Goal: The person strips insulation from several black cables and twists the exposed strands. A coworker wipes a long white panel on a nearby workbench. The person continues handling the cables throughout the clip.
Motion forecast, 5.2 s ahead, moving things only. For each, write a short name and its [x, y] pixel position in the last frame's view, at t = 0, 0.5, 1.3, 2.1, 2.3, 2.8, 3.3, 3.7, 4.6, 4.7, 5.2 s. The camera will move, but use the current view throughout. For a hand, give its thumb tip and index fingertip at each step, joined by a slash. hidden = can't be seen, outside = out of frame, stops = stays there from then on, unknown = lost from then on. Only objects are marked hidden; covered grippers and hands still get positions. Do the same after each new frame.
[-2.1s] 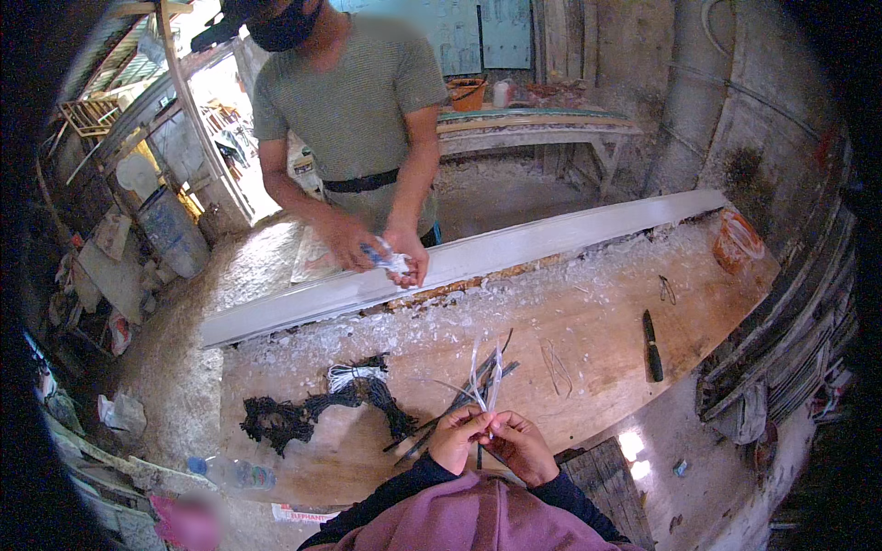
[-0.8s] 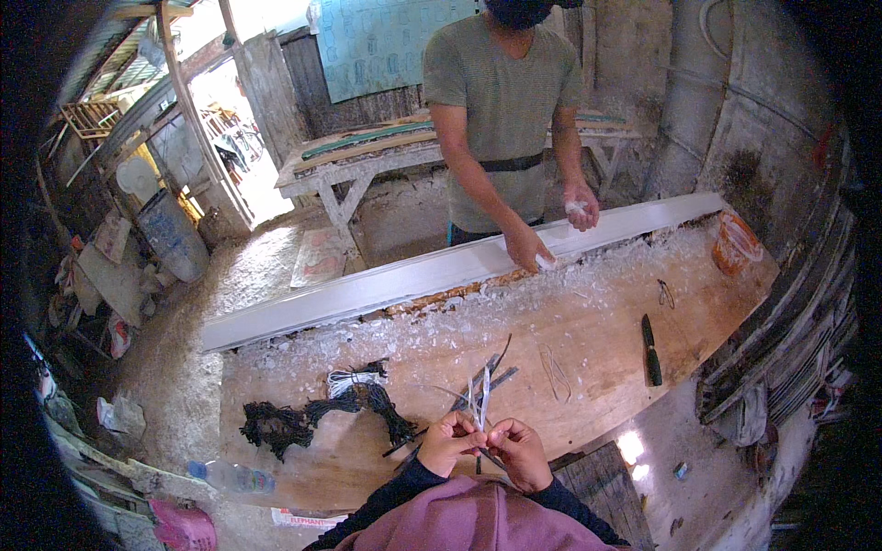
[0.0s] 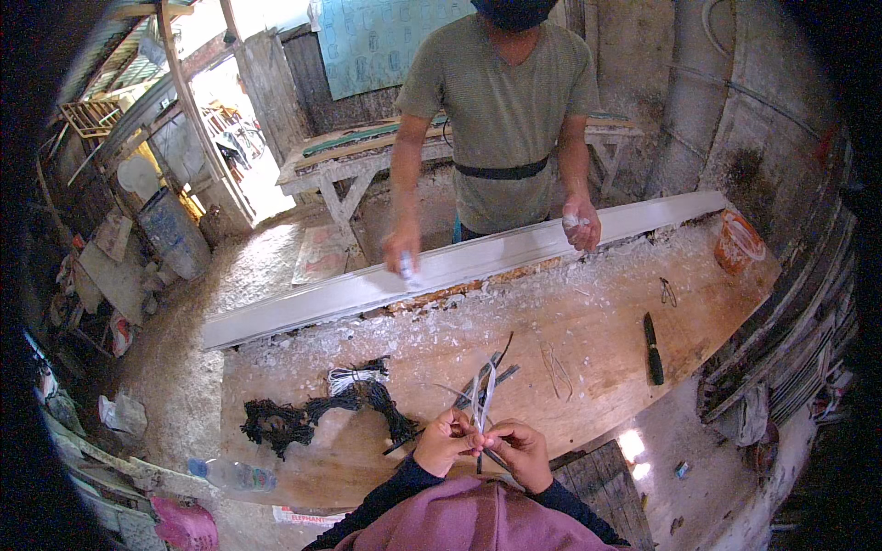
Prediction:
pale stripped cable strands: [480, 416] [481, 430] [494, 431] [483, 433] [483, 435] [489, 434] [498, 432] [495, 438] [477, 436] [478, 435] [487, 429]
left hand: [479, 437]/[465, 429] [479, 442]/[477, 419] [490, 435]/[491, 421] [476, 440]/[470, 416] [476, 441]/[464, 416] [486, 434]/[474, 414] [489, 438]/[493, 432] [487, 439]/[488, 430] [467, 429]/[466, 430] [467, 431]/[463, 427] [473, 447]/[470, 415]
right hand: [489, 442]/[487, 437] [495, 458]/[485, 446] [502, 429]/[500, 426] [493, 442]/[492, 430] [494, 444]/[492, 433] [490, 440]/[494, 437] [503, 437]/[497, 435] [497, 440]/[495, 436] [490, 448]/[498, 442] [489, 447]/[498, 434] [515, 421]/[509, 416]

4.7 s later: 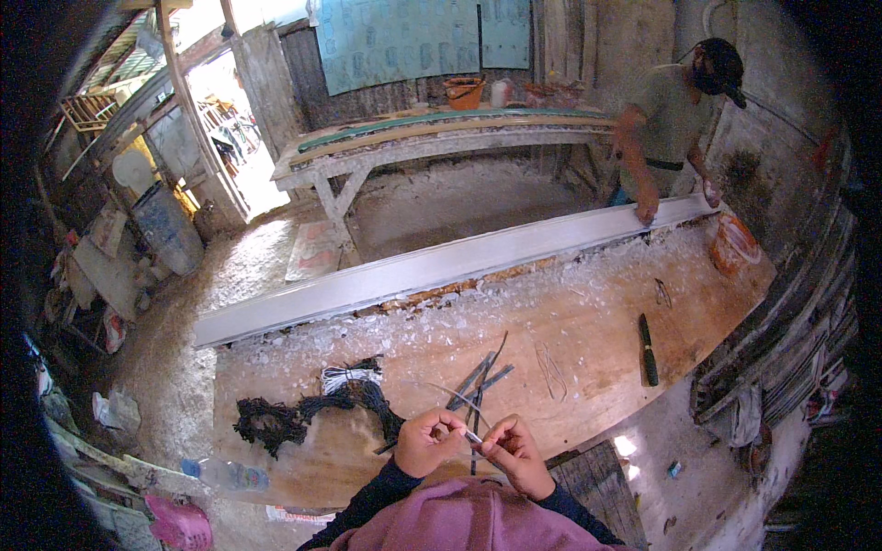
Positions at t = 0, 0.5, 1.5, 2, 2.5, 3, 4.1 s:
pale stripped cable strands: [473, 437] [482, 430] [485, 455] [487, 444] [487, 430] [489, 444] [469, 429]
left hand: [462, 432]/[458, 427] [467, 448]/[465, 415] [471, 446]/[475, 445] [495, 444]/[491, 409] [496, 434]/[500, 408] [489, 437]/[494, 436] [449, 412]/[445, 407]
right hand: [484, 448]/[493, 436] [510, 422]/[504, 417] [503, 440]/[510, 426] [531, 410]/[530, 403] [503, 424]/[497, 418] [506, 437]/[507, 416] [501, 466]/[494, 462]

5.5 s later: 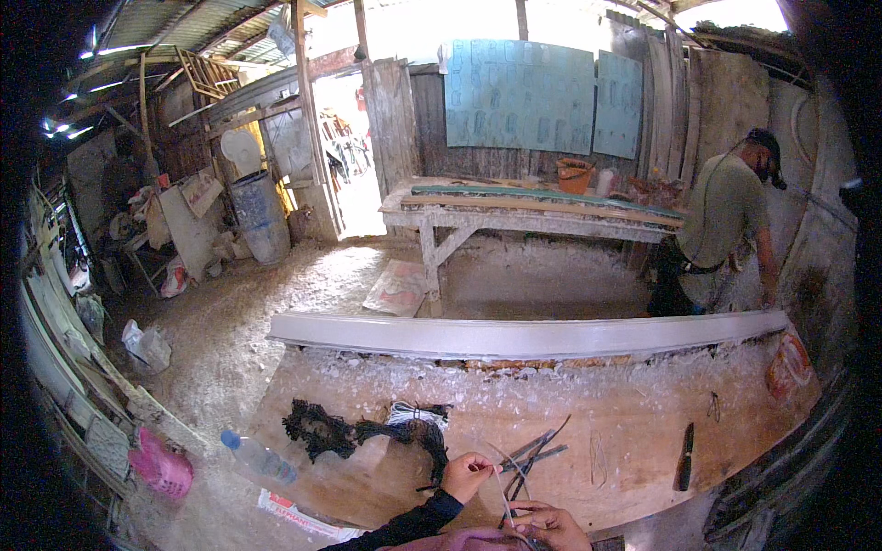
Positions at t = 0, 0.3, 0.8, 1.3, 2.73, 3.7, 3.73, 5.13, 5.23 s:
pale stripped cable strands: [503, 496] [518, 499] [546, 506] [495, 495] [494, 497] [516, 482] [513, 483] [516, 489] [500, 496]
left hand: [495, 468]/[489, 468] [507, 481]/[507, 480] [524, 525]/[524, 525] [490, 463]/[484, 463] [491, 467]/[488, 466] [506, 483]/[504, 478] [502, 479]/[499, 475] [498, 474]/[495, 472] [497, 470]/[492, 470]
right hand: [523, 532]/[517, 526] [532, 524]/[530, 513] [571, 489]/[572, 483] [517, 532]/[507, 526] [507, 535]/[501, 527] [550, 507]/[555, 502] [541, 513]/[547, 509] [530, 519]/[537, 515] [520, 529]/[513, 527]

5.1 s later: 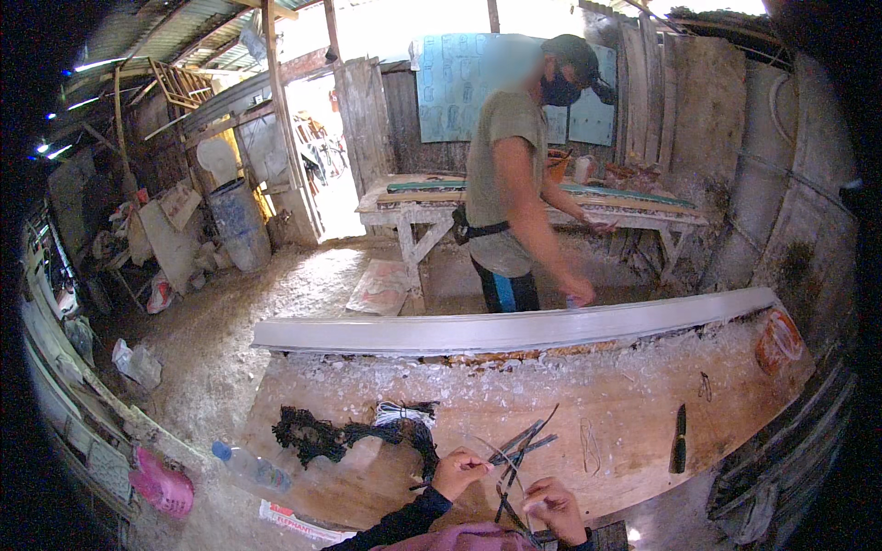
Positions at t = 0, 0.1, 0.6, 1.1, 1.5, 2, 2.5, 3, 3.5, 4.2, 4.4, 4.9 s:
pale stripped cable strands: [507, 482] [492, 490] [511, 494] [546, 505] [515, 480] [503, 498] [544, 504] [507, 477] [527, 490] [506, 482] [492, 487] [513, 489]
left hand: [489, 468]/[486, 466] [487, 464]/[482, 464] [501, 479]/[504, 477] [525, 530]/[527, 528] [494, 468]/[484, 466] [493, 475]/[492, 472] [528, 536]/[528, 533] [485, 459]/[485, 456] [512, 488]/[514, 487] [485, 463]/[480, 464] [479, 463]/[473, 460] [502, 479]/[504, 474]
right hand: [524, 512]/[530, 508] [514, 523]/[507, 521] [523, 515]/[522, 510] [563, 476]/[572, 474] [540, 497]/[541, 496] [510, 522]/[508, 510] [562, 471]/[570, 468] [532, 502]/[530, 500] [537, 495]/[548, 494] [530, 500]/[530, 498] [510, 517]/[503, 512] [523, 506]/[522, 502]

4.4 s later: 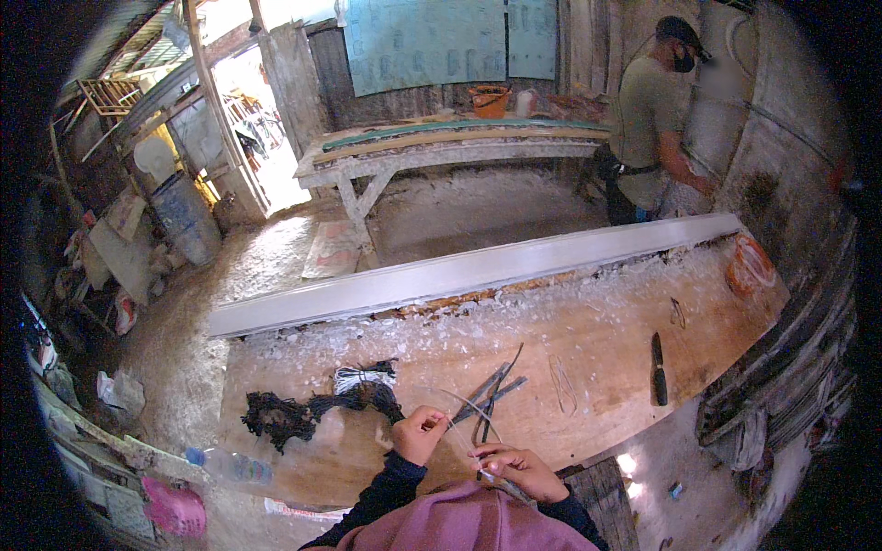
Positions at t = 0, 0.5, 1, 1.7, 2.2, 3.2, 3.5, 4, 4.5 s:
pale stripped cable strands: [464, 444] [486, 443] [517, 452] [467, 442] [566, 399] hidden hidden hidden hidden
curved pale gray cable strip: [469, 402] [469, 402] [469, 402] [469, 402] [475, 408] [495, 412] [483, 407] [482, 401] [493, 408]
left hand: [447, 419]/[441, 416] [474, 433]/[474, 428] [503, 490]/[500, 489] [446, 408]/[445, 412] [457, 408]/[465, 398] [444, 390]/[454, 385] [432, 397]/[442, 392] [467, 426]/[468, 426] [489, 435]/[494, 435]
right hand: [488, 475]/[479, 470] [500, 461]/[497, 457] [523, 424]/[531, 426] [483, 472]/[488, 471] [557, 424]/[560, 420] [550, 437]/[548, 455] [608, 428]/[600, 441] [568, 426]/[561, 427] [501, 442]/[505, 440]

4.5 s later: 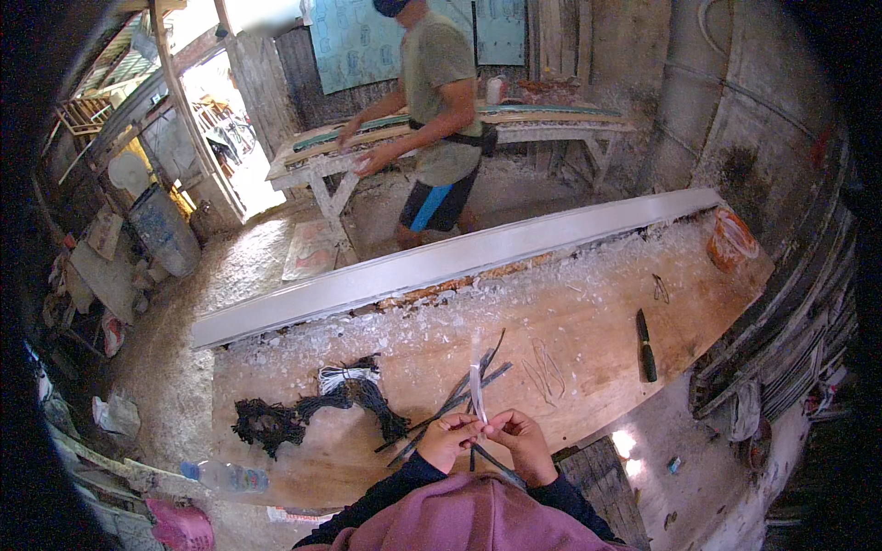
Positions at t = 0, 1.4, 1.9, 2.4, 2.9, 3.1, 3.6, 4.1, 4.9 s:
curved pale gray cable strip: [478, 397] [473, 401] [452, 405] [477, 418] [477, 430] [481, 427] [483, 435] [483, 430] [475, 433]
left hand: [477, 424]/[482, 423] [466, 421]/[472, 422] [465, 427]/[461, 426] [473, 429]/[466, 414] [470, 434]/[460, 410] [474, 435]/[459, 408] [481, 442]/[477, 436] [471, 436]/[452, 410] [471, 429]/[464, 417]

